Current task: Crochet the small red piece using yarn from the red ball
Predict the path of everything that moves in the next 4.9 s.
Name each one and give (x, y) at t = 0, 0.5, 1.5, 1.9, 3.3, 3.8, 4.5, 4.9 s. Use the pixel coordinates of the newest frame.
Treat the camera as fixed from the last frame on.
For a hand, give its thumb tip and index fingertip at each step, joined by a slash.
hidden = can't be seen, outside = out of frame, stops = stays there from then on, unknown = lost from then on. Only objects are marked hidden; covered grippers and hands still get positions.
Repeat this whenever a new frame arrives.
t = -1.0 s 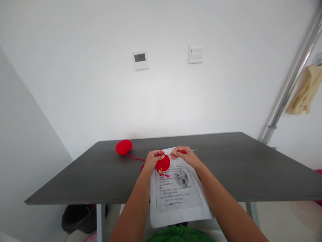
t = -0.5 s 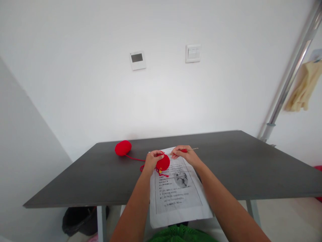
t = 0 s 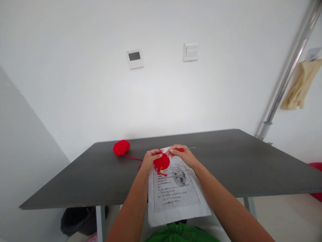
small red crochet piece with yellow marker: (162, 162) (163, 163) (161, 161) (160, 159) (160, 162) (156, 163) (155, 166) (156, 166)
red-handled crochet hook: (180, 150) (176, 153) (174, 156) (174, 157) (176, 154) (179, 151) (181, 150) (181, 150)
right hand: (171, 150)/(169, 152) (168, 153)/(165, 153) (166, 154)/(163, 156) (166, 154)/(161, 153) (167, 154)/(165, 154) (169, 151)/(168, 152) (171, 152)/(170, 154) (172, 151)/(171, 153)

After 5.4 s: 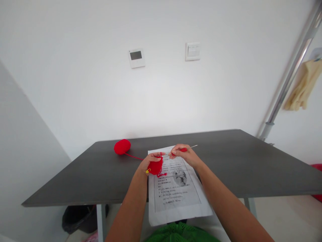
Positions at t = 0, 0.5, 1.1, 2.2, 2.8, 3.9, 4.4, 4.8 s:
small red crochet piece with yellow marker: (155, 166) (159, 166) (159, 165) (163, 163) (163, 164) (163, 166) (163, 161) (163, 163)
red-handled crochet hook: (183, 150) (182, 150) (180, 151) (181, 151) (182, 151) (174, 158) stops
left hand: (161, 159)/(164, 154) (164, 160)/(164, 156) (164, 158)/(165, 149) (164, 157)/(164, 150) (165, 158)/(165, 152) (165, 158)/(165, 153) (159, 149)/(162, 150) (164, 154)/(163, 149)
right hand: (173, 152)/(172, 153) (173, 149)/(172, 151) (169, 153)/(168, 153) (171, 151)/(170, 153) (172, 152)/(170, 154) (170, 158)/(166, 160) (168, 157)/(165, 156) (167, 157)/(164, 156)

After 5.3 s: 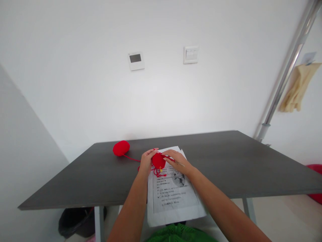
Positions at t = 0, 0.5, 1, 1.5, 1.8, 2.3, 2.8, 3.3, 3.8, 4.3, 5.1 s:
red-handled crochet hook: (170, 158) (169, 160) (170, 159) (170, 160) (174, 157) (175, 156) (174, 158) (181, 150) (180, 150) (176, 155) (175, 156)
left hand: (158, 151)/(158, 149) (157, 151)/(157, 153) (157, 151)/(157, 151) (159, 153)/(157, 148) (160, 154)/(159, 148) (162, 155)/(160, 149) (159, 154)/(159, 148) (162, 158)/(163, 153) (163, 158)/(164, 154) (164, 159)/(165, 152) (162, 153)/(163, 151)
right hand: (165, 159)/(161, 156) (164, 161)/(160, 157) (165, 159)/(161, 156) (165, 160)/(161, 157) (168, 155)/(166, 157) (167, 155)/(165, 157) (166, 157)/(163, 157) (173, 150)/(170, 153) (171, 150)/(168, 151) (167, 156)/(163, 155) (167, 155)/(165, 157)

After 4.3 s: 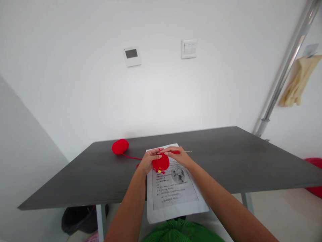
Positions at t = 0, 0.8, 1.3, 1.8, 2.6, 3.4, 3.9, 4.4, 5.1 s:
small red crochet piece with yellow marker: (161, 162) (160, 160) (158, 159) (156, 159) (158, 164) (155, 161) (154, 163) (154, 164) (158, 162)
red-handled crochet hook: (175, 152) (173, 154) (170, 158) (169, 160) (172, 156) (175, 151) (177, 149) (179, 149) (176, 151)
left hand: (163, 157)/(164, 149) (161, 150)/(161, 148) (159, 149)/(158, 149) (157, 150)/(158, 150) (162, 157)/(164, 152) (160, 154)/(161, 149) (160, 157)/(162, 153) (160, 158)/(162, 155) (163, 155)/(161, 153)

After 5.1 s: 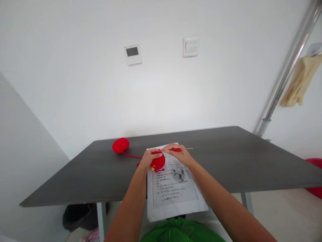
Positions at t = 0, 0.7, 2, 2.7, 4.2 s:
red-handled crochet hook: (176, 150) (178, 147) (180, 147) (177, 150) (169, 161)
left hand: (163, 155)/(162, 152) (162, 153)/(162, 150) (163, 155)/(162, 150) (162, 154)/(161, 149) (162, 151)/(160, 145)

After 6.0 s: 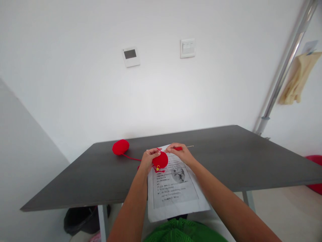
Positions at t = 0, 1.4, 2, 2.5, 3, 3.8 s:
red-handled crochet hook: (178, 149) (175, 151) (173, 153) (173, 154) (168, 160) (173, 154)
left hand: (162, 153)/(161, 150) (162, 153)/(161, 145) (163, 154)/(162, 146) (163, 153)/(159, 143) (160, 149)/(158, 144) (161, 151)/(161, 144)
right hand: (168, 149)/(167, 151) (165, 150)/(162, 151) (165, 152)/(162, 153) (165, 153)/(163, 154) (162, 156)/(159, 155) (164, 153)/(161, 154)

